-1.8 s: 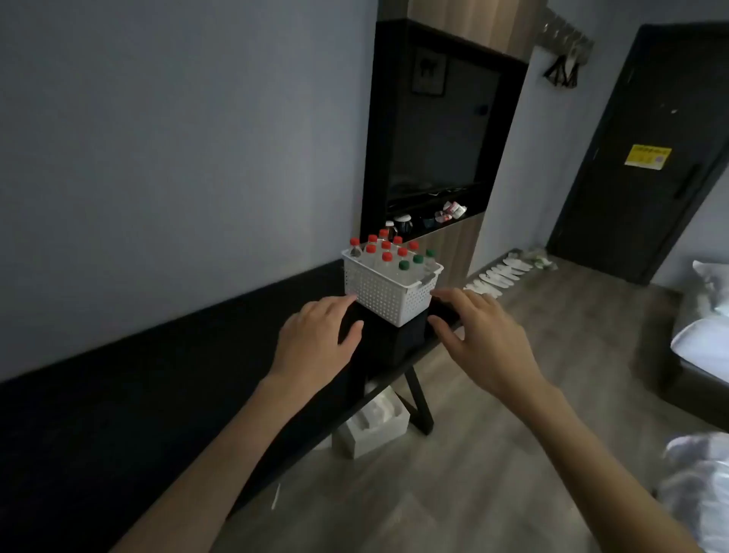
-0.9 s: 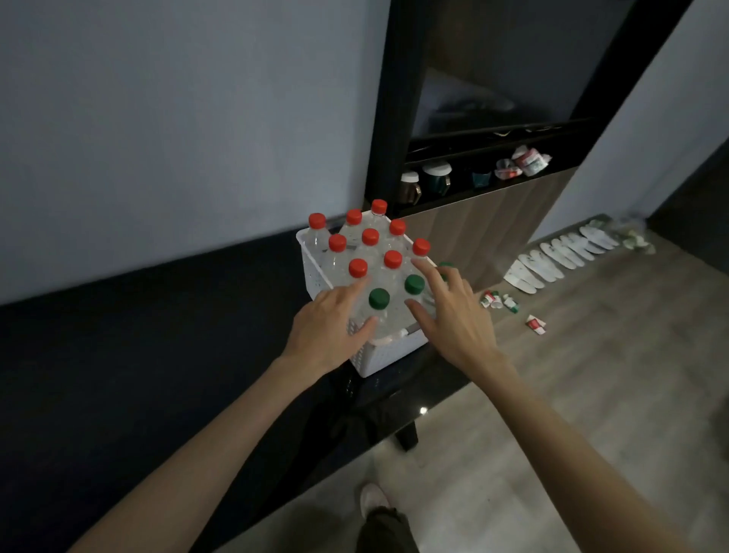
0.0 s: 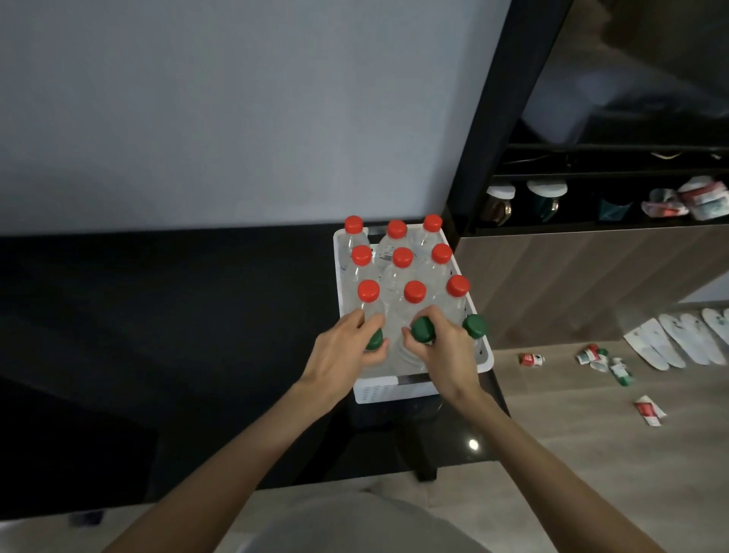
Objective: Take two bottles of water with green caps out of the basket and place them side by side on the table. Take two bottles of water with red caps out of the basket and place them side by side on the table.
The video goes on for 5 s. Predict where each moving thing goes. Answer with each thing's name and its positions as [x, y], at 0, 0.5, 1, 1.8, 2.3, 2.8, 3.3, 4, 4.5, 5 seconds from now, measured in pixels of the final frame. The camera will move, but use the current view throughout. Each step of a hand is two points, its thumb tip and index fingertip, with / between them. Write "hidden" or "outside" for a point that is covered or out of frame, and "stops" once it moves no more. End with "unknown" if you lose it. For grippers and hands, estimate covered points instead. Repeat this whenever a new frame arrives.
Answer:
green-capped water bottle: [375, 351] [362, 284] [184, 249] [151, 284] [152, 292] [155, 276] stops
green-capped water bottle: [417, 345] [419, 274] [244, 231] [184, 275] [189, 273] [194, 270] stops
red-capped water bottle: [369, 306] [369, 306] [369, 306] [369, 306] [369, 306] [369, 306] [369, 306] [367, 318] [324, 248] [160, 325]
red-capped water bottle: [410, 308] [410, 308] [410, 308] [410, 308] [410, 308] [410, 308] [410, 308] [408, 310] [387, 242] [197, 299]
left hand: [382, 343]/[374, 336] [379, 243]/[368, 235] [172, 179]/[163, 176] [138, 252]/[139, 244] [140, 244]/[142, 215] [243, 227]/[247, 192] [381, 305]/[386, 274] [381, 302]/[367, 295] [326, 195]/[307, 190] [140, 276]/[113, 278]
right hand: [405, 330]/[419, 329] [396, 224]/[408, 219] [201, 159]/[215, 155] [163, 253]/[161, 243] [170, 250]/[173, 230] [299, 238]/[293, 215] [403, 306]/[407, 280] [396, 296]/[410, 289] [367, 188]/[386, 180] [150, 261]/[176, 246]

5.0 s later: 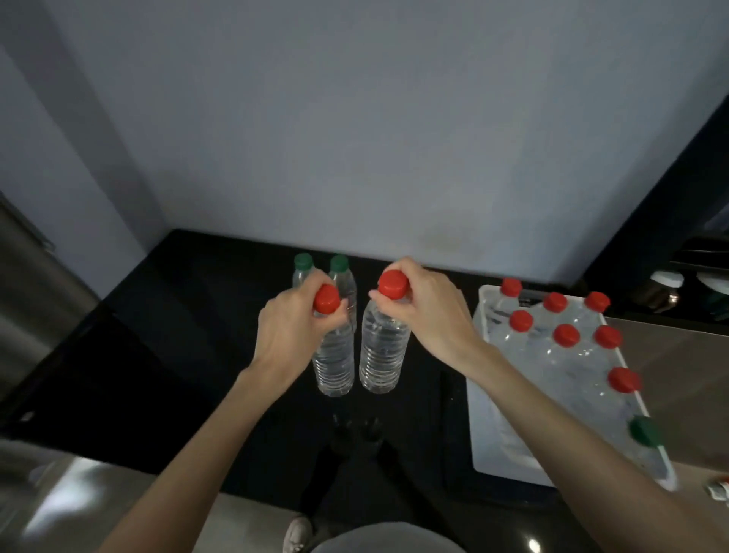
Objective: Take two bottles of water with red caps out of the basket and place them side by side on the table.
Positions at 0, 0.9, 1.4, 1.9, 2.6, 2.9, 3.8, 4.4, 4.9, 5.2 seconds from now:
red-capped water bottle: [331, 344] [231, 341] stops
red-capped water bottle: [385, 334] [277, 339] [287, 338] stops
red-capped water bottle: [511, 340] [511, 340] [511, 340] [511, 340] [511, 359] [513, 359] [475, 274] [346, 325] [340, 331] [340, 330]
red-capped water bottle: [555, 355] [555, 355] [555, 355] [555, 355] [550, 368] [553, 365] [533, 265] [378, 312] [367, 320] [370, 319]
left hand: [345, 303]/[329, 300] [223, 311]/[217, 307] [281, 272]/[288, 243] [522, 323]/[526, 290] [531, 357]/[522, 332] [529, 351]/[522, 332] [498, 227]/[485, 201] [356, 301]/[348, 286] [347, 305]/[346, 291] [375, 283]/[375, 250]
right hand: [367, 294]/[384, 284] [258, 319]/[269, 308] [345, 287]/[356, 262] [577, 350]/[588, 324] [553, 355]/[559, 344] [559, 351]/[559, 337] [552, 209]/[550, 187] [374, 282]/[373, 262] [361, 298]/[354, 278] [399, 291]/[396, 258]

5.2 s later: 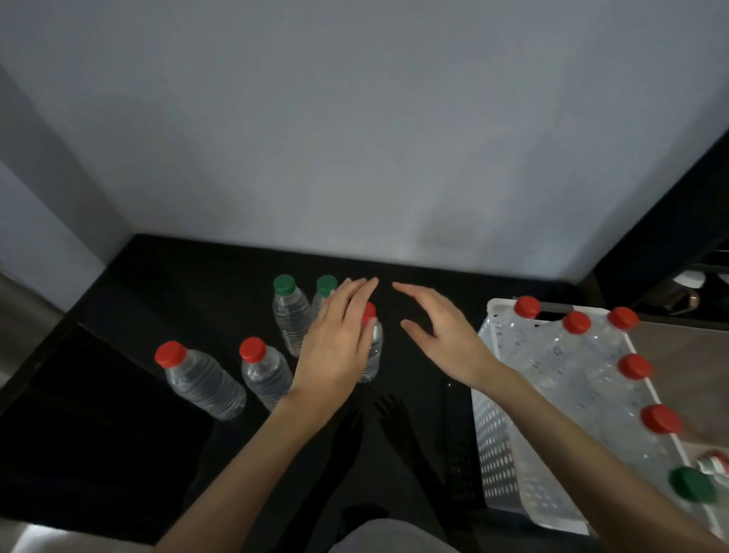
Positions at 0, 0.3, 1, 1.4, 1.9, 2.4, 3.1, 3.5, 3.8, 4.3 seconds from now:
red-capped water bottle: [516, 330] [516, 330] [523, 338] [533, 337] [542, 265] [407, 258] [390, 279] [389, 286] stops
red-capped water bottle: [559, 344] [560, 346] [562, 350] [574, 348] [613, 289] [453, 279] [421, 289] [420, 296] stops
left hand: [372, 318]/[371, 277] [502, 307]/[492, 251] [539, 357]/[527, 308] [551, 352]/[536, 304] [569, 271]/[540, 211] [425, 266]/[416, 222] [406, 292]/[399, 257] [420, 265]/[415, 221] [470, 233]/[478, 191] [580, 333]/[578, 293]
right hand: [401, 322]/[395, 281] [542, 314]/[544, 276] [566, 339]/[564, 327] [582, 332]/[575, 319] [640, 228]/[630, 195] [455, 239]/[456, 210] [421, 264]/[425, 250] [425, 266]/[433, 239] [513, 249]/[522, 214] [656, 367]/[656, 341]

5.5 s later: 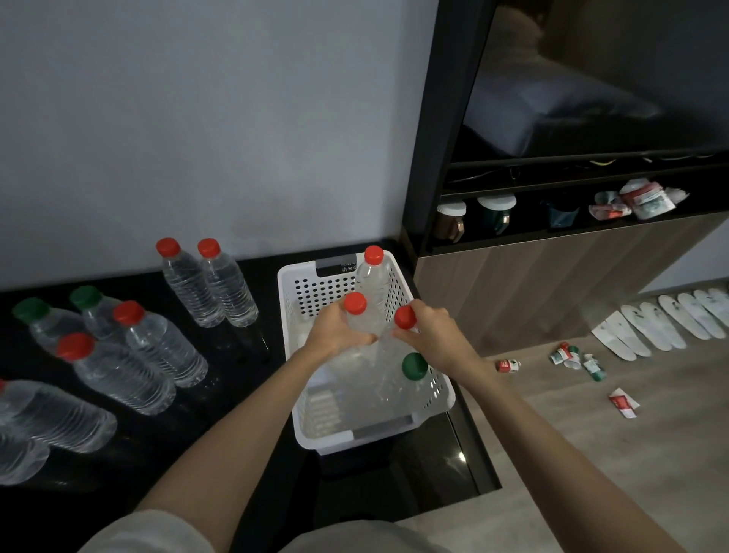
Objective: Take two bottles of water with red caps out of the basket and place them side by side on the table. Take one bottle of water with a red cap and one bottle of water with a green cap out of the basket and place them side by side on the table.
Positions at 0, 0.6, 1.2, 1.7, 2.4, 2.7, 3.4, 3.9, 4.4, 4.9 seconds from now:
green-capped water bottle: [406, 382] [406, 382] [406, 382] [406, 382] [406, 382] [406, 382] [406, 382] [411, 384] [412, 369] [408, 364]
red-capped water bottle: [398, 339] [359, 272] [80, 378] outside [3, 500] stops
red-capped water bottle: [360, 326] [302, 250] outside outside outside outside stops
red-capped water bottle: [371, 277] [371, 277] [371, 277] [371, 277] [371, 277] [371, 277] [371, 277] [371, 277] [373, 290] [370, 303]
left hand: [380, 341]/[369, 313] [331, 245]/[290, 221] outside outside outside outside [174, 368]/[168, 326] [365, 293]/[343, 258] [395, 285]/[376, 268] [393, 299]/[371, 275]
right hand: [389, 333]/[402, 322] [347, 224]/[355, 194] outside outside outside outside [285, 351]/[282, 319] [397, 372]/[399, 343] [396, 344]/[416, 351] [394, 333]/[411, 343]

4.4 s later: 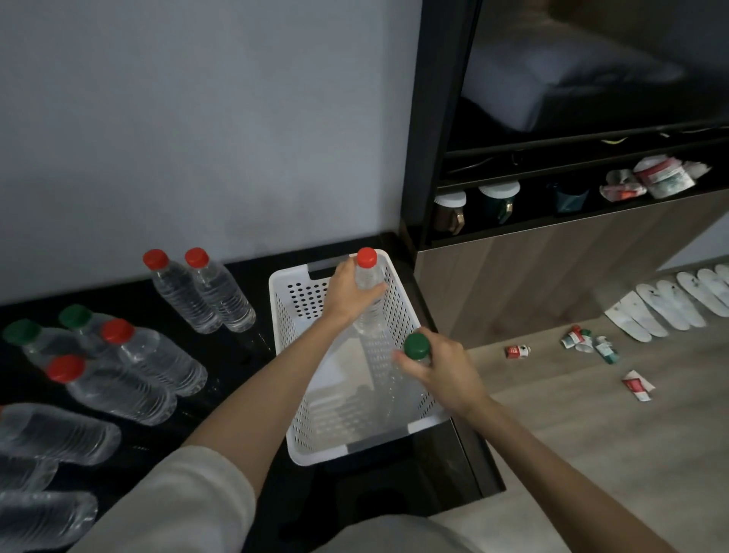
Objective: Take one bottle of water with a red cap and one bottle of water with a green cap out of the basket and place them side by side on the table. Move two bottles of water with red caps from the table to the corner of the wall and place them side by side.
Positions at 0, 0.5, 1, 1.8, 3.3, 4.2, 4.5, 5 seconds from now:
green-capped water bottle: [407, 377] [404, 371] [393, 357] [150, 439] [155, 451] stops
red-capped water bottle: [23, 472] [23, 472] [23, 472] [23, 472] [23, 472] [23, 472] [23, 472] outside
red-capped water bottle: [368, 292] [365, 305] [307, 276] [60, 457] [92, 487] stops
left hand: [390, 287]/[370, 269] [387, 302]/[364, 277] [337, 272]/[271, 230] [74, 458]/outside outside outside outside outside
right hand: [389, 353]/[411, 358] [387, 340]/[406, 350] [374, 322]/[388, 322] [93, 413]/[114, 397] outside outside outside outside

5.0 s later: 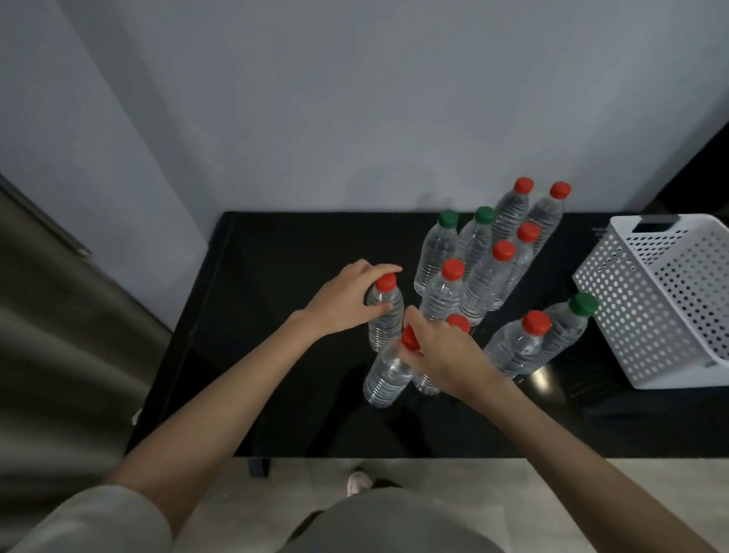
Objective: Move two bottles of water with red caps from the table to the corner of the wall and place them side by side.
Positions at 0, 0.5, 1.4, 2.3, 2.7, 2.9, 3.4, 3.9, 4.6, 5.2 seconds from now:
red-capped water bottle: [385, 312] [375, 306] [233, 191] [230, 179] stops
red-capped water bottle: [391, 369] [388, 365] [288, 199] [259, 183] [258, 180] stops
left hand: [391, 306]/[399, 267] [381, 288]/[377, 276] [232, 167]/[223, 160] [224, 155]/[217, 147] [224, 168]/[213, 153] [226, 169]/[215, 154] [206, 147]/[189, 129] [223, 135]/[223, 115] [443, 241]/[444, 215] [459, 285]/[456, 270]
right hand: [392, 341]/[409, 333] [377, 329]/[385, 305] [272, 164]/[280, 157] [244, 155]/[247, 146] [248, 164]/[243, 137] [246, 162]/[243, 137] [245, 149]/[243, 124] [286, 145]/[283, 112] [493, 239]/[493, 216] [486, 270]/[497, 249]

